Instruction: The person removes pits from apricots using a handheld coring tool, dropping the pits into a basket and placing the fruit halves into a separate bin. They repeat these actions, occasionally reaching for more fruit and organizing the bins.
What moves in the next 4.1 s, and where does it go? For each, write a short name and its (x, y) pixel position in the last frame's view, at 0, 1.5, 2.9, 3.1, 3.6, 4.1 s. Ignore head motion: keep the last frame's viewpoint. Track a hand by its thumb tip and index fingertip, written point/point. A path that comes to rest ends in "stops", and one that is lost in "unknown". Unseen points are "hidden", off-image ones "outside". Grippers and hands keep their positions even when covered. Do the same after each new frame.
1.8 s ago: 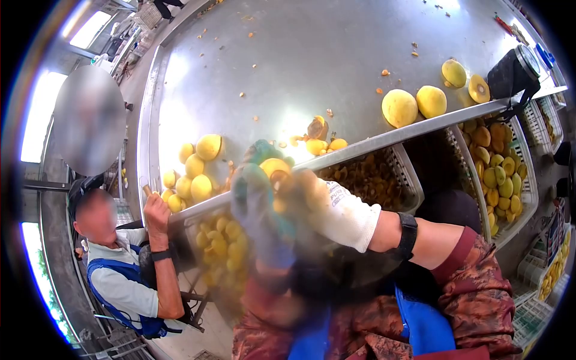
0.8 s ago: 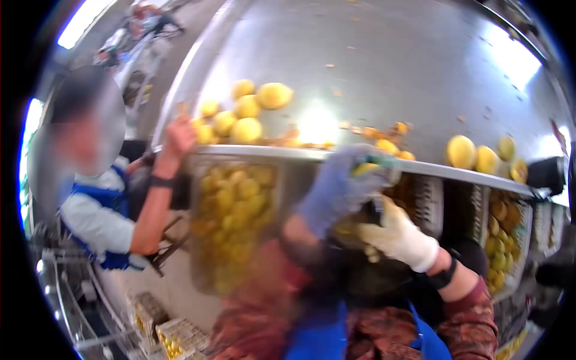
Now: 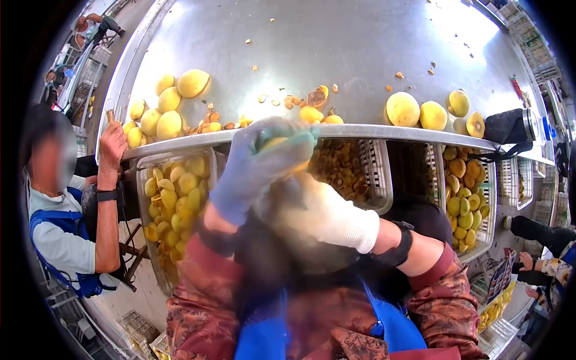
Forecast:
black-handled coring tool: (292, 191) (292, 175) hidden hidden hidden (282, 297)
yellow apricot half: (281, 151) hidden hidden hidden hidden (265, 308)
left hand: (305, 145)/(303, 137) (176, 166)/(191, 148) (263, 154)/(271, 142) (275, 143)/(283, 135) (250, 173)/(258, 153) (202, 308)/(185, 254)
right hand: (282, 215)/(284, 198) (283, 187)/(288, 160) (294, 226)/(292, 221) (295, 220)/(293, 214) (299, 234)/(293, 220) (266, 331)/(254, 269)

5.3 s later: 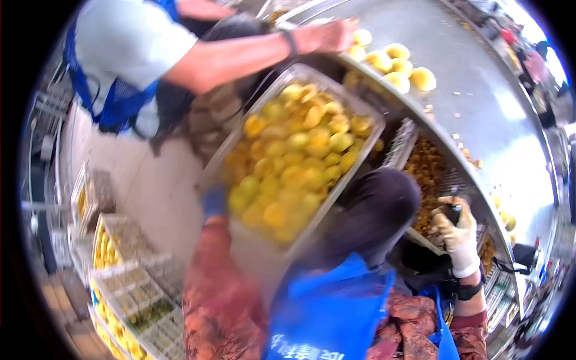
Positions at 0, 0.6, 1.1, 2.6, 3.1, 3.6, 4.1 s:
black-handled coring tool: (455, 211) (471, 181) (482, 175) (482, 181) (468, 178) (472, 179) (478, 187)
yellow apricot half with pointed tip: (423, 79) (423, 79) (432, 85) (491, 167) (479, 165) (474, 161) (479, 169)
scooped apricot core with pit: hidden hidden hidden (499, 175) (488, 176) (482, 173) (487, 181)
left hand: (220, 193)/(219, 193) (412, 90)/(416, 68) (437, 89)/(439, 77) (506, 161)/(502, 155) (504, 166)/(492, 151) (497, 166)/(489, 151) (505, 173)/(492, 157)
right hand: (438, 213)/(441, 202) (463, 185)/(466, 170) (474, 179)/(475, 170) (479, 189)/(481, 184) (467, 186)/(467, 178) (469, 196)/(462, 190) (476, 204)/(468, 196)

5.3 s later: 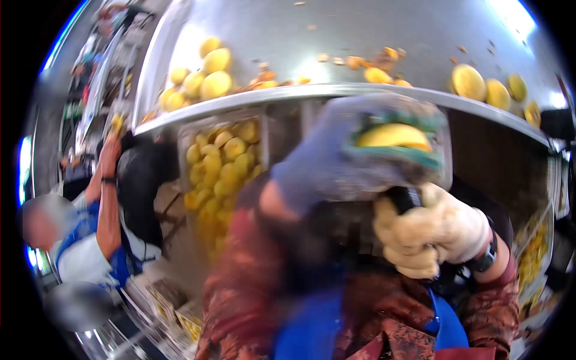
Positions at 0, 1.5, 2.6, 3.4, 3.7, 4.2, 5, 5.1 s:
black-handled coring tool: (404, 198) (370, 160) (382, 141) (336, 199) (381, 168) hidden hidden hidden
yellow apricot half with pointed tip: (393, 139) (371, 115) (178, 230) hidden hidden hidden hidden hidden
large yellow apricot half: (468, 83) (468, 83) (468, 83) (468, 83) (468, 83) (471, 88) (410, 44) (396, 45)
scooped apricot core with pit: hidden hidden (366, 117) (323, 174) hidden hidden hidden hidden
scooped apricot core with pit: hidden hidden hidden hidden hidden hidden (441, 41) (426, 40)
left hand: (420, 173)/(425, 124) (361, 84)/(379, 73) (149, 215)/(160, 198) (228, 268)/(219, 259) (206, 258)/(193, 237) (494, 96)/(485, 64) (424, 7)/(440, 29) outside/(434, 28)
right hand: (406, 232)/(402, 236) (347, 177)/(353, 162) (377, 152)/(383, 118) (328, 210)/(320, 173) (390, 174)/(394, 168) (388, 197)/(381, 182) (412, 193)/(408, 190) (414, 199)/(411, 188)

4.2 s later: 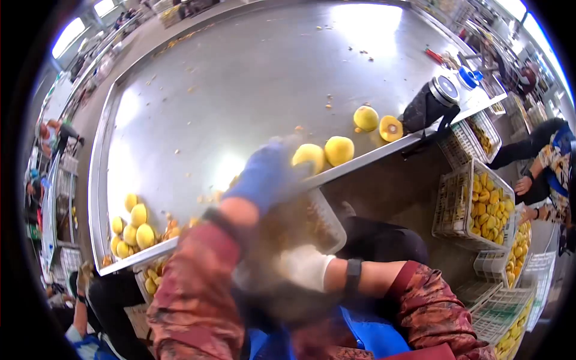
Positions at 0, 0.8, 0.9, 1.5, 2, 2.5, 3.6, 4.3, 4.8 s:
black-handled coring tool: hidden hidden hidden (262, 220) (246, 233) (240, 251) (256, 212) (263, 204) (251, 219)
large yellow apricot half: (308, 159) (247, 158) (235, 169) (234, 214) (229, 222) (227, 234) (218, 218) (228, 200) (221, 212)
scooped apricot core with pit: hidden (251, 155) (237, 167) (233, 215) (230, 224) (229, 240) (217, 219) (225, 202) (216, 214)
left hand: (308, 168)/(296, 143) (226, 141)/(250, 143) (208, 148)/(242, 149) (202, 195)/(231, 180) (200, 210)/(226, 192) (202, 235)/(219, 207) (190, 204)/(210, 187) (204, 204)/(206, 183) (191, 201)/(214, 185)
right hand: (288, 274)/(277, 266) (289, 269)/(288, 267) (290, 272)/(288, 265) (257, 236)/(266, 213) (245, 249)/(250, 227) (244, 270)/(243, 248) (245, 228)/(246, 204) (245, 219)/(252, 207) (242, 232)/(251, 212)

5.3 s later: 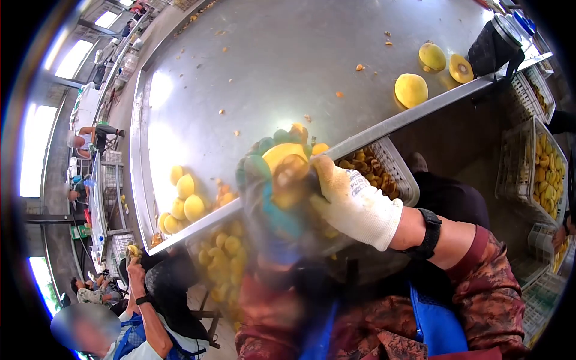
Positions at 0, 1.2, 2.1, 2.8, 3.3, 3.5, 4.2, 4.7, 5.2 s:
black-handled coring tool: (311, 180) (303, 211) (312, 218) (315, 221) (317, 228) (321, 232) (319, 232) (315, 227) (328, 240)
large yellow apricot half: (286, 171) (294, 186) (310, 193) (307, 196) (302, 203) (301, 206) (306, 207) (309, 202) (291, 213)
scooped apricot core with pit: (289, 173) (295, 193) hidden hidden hidden hidden hidden hidden hidden
left hand: (279, 164)/(269, 139) (268, 188)/(275, 152) (298, 194)/(295, 159) (309, 192)/(302, 166) (299, 201)/(306, 170) (308, 203)/(304, 185) (297, 196)/(308, 173) (293, 189)/(305, 171) (273, 216)/(291, 179)
right hand: (311, 196)/(320, 177) (302, 244)/(301, 239) (313, 247)/(312, 233) (312, 248)/(314, 246) (315, 259)/(324, 257) (322, 266)/(321, 259) (311, 260)/(315, 256) (308, 255)/(311, 252) (318, 273)/(321, 265)

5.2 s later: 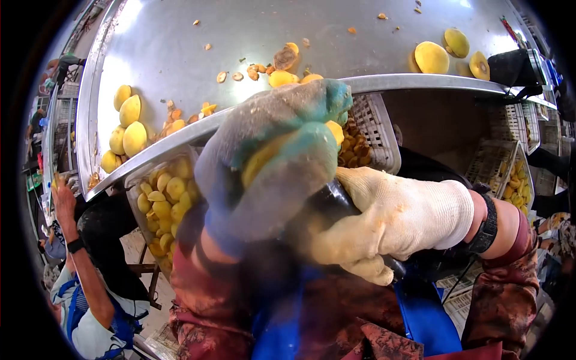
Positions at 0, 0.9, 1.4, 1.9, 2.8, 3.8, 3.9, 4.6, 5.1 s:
black-handled coring tool: (333, 202) (285, 177) (254, 223) (328, 173) (293, 249) (278, 280) (276, 284) (337, 246) hidden
large yellow apricot half: (292, 148) (224, 122) (250, 122) (167, 132) (189, 307) hidden hidden hidden hidden
scooped apricot core with pit: hidden hidden (231, 193) (309, 158) (271, 231) (254, 263) (251, 267) (302, 242) (309, 171)
left hand: (266, 148)/(299, 96) (218, 108)/(260, 67) (208, 84)/(258, 55) (129, 150)/(178, 92) (188, 304)/(179, 303) (254, 295)/(251, 294) (257, 295)/(253, 293) (206, 313)/(193, 295) (320, 185)/(296, 135)
right hand: (318, 255)/(314, 239) (269, 235)/(292, 233) (241, 263)/(238, 213) (325, 189)/(326, 158) (287, 261)/(272, 227) (270, 280)/(245, 258) (267, 286)/(244, 263) (333, 267)/(339, 225) (364, 176)/(358, 149)

